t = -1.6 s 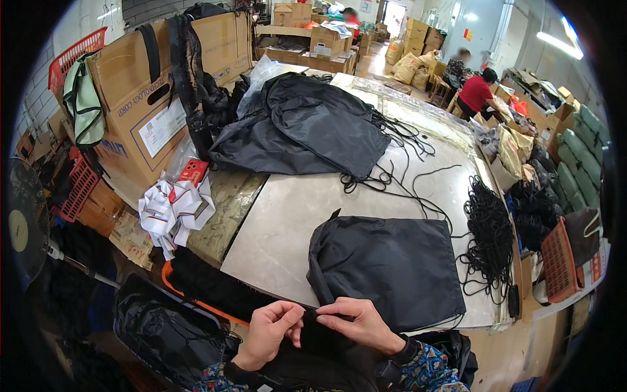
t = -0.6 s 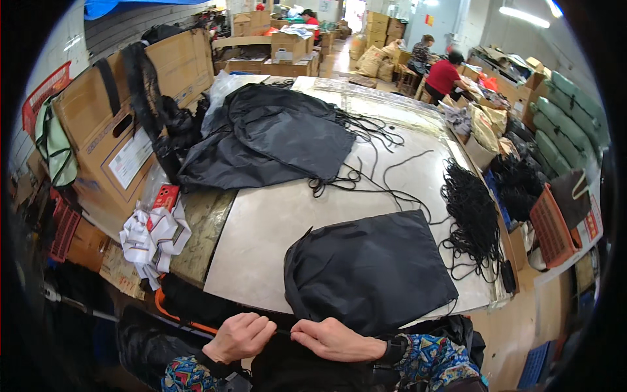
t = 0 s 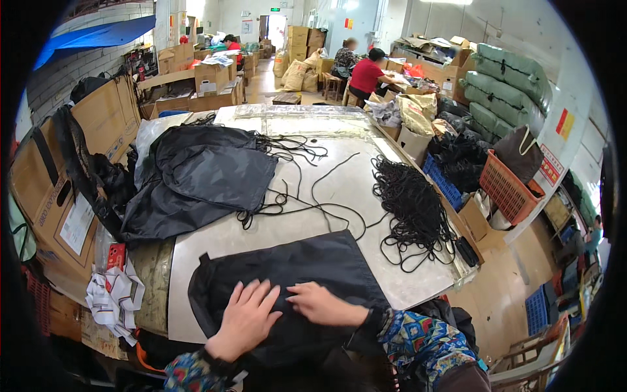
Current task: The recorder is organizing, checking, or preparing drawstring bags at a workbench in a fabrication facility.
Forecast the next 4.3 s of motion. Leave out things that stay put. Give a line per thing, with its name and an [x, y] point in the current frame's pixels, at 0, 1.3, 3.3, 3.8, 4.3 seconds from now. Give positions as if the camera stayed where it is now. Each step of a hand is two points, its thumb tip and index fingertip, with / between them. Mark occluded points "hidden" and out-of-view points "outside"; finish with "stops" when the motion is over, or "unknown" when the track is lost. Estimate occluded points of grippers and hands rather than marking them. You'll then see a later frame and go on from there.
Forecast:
black drawstring bag: [289, 289] [298, 282] [301, 286] [300, 292] [294, 297]
left hand: [279, 323]/[273, 295] [307, 263]/[303, 255] [233, 286]/[244, 291] [237, 293]/[244, 294] [228, 293]/[241, 304]
right hand: [297, 302]/[293, 288] [315, 260]/[311, 250] [248, 297]/[240, 291] [253, 302]/[249, 296] [255, 293]/[253, 288]

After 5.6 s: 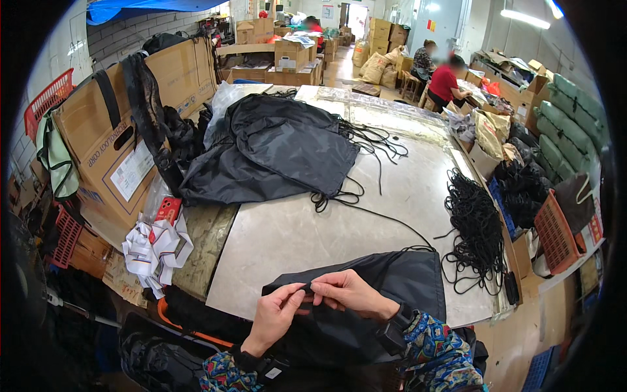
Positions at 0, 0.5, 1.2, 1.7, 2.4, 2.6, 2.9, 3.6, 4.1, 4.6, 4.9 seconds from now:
left hand: [304, 295]/[307, 286] [302, 293]/[306, 285] [279, 278]/[283, 275] [275, 285]/[283, 279] [267, 292]/[266, 284] [270, 293]/[271, 287] [267, 295]/[266, 286] [272, 300]/[270, 296] [290, 301]/[290, 296] [289, 309]/[294, 303] [286, 304]/[290, 305]
right hand: [315, 286]/[309, 290] [322, 286]/[312, 289] [350, 298]/[351, 292] [329, 284]/[329, 278] [293, 292]/[291, 284] [292, 293]/[285, 276] [282, 298]/[275, 288] [286, 299]/[282, 289] [296, 294]/[292, 289] [302, 290]/[297, 285] [304, 304]/[296, 295]

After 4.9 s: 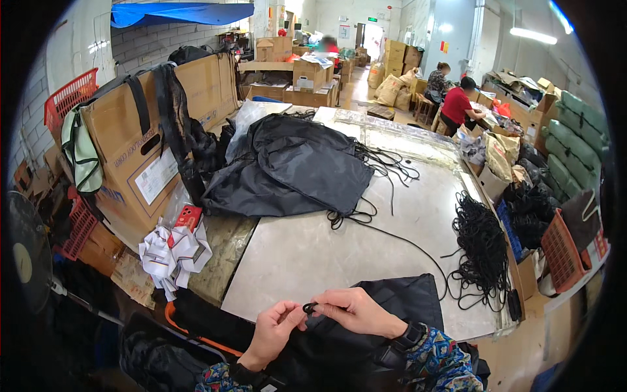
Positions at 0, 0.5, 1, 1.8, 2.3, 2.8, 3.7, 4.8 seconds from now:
black drawstring bag: [364, 323] [363, 327] [364, 328] [364, 327] [365, 327] [365, 328] [363, 326] [467, 258]
left hand: [301, 310]/[305, 311] [304, 310]/[307, 306] [304, 313]/[306, 307] [298, 309]/[303, 304] [295, 315]/[301, 310] [305, 323]/[312, 309] [258, 304]/[261, 297] [302, 320]/[300, 301]
right hand: [319, 309]/[312, 301] [318, 309]/[315, 302] [317, 312]/[314, 302] [320, 314]/[317, 304] [322, 319]/[315, 313] [321, 320]/[318, 315] [368, 309]/[375, 282] [437, 283]/[440, 270]

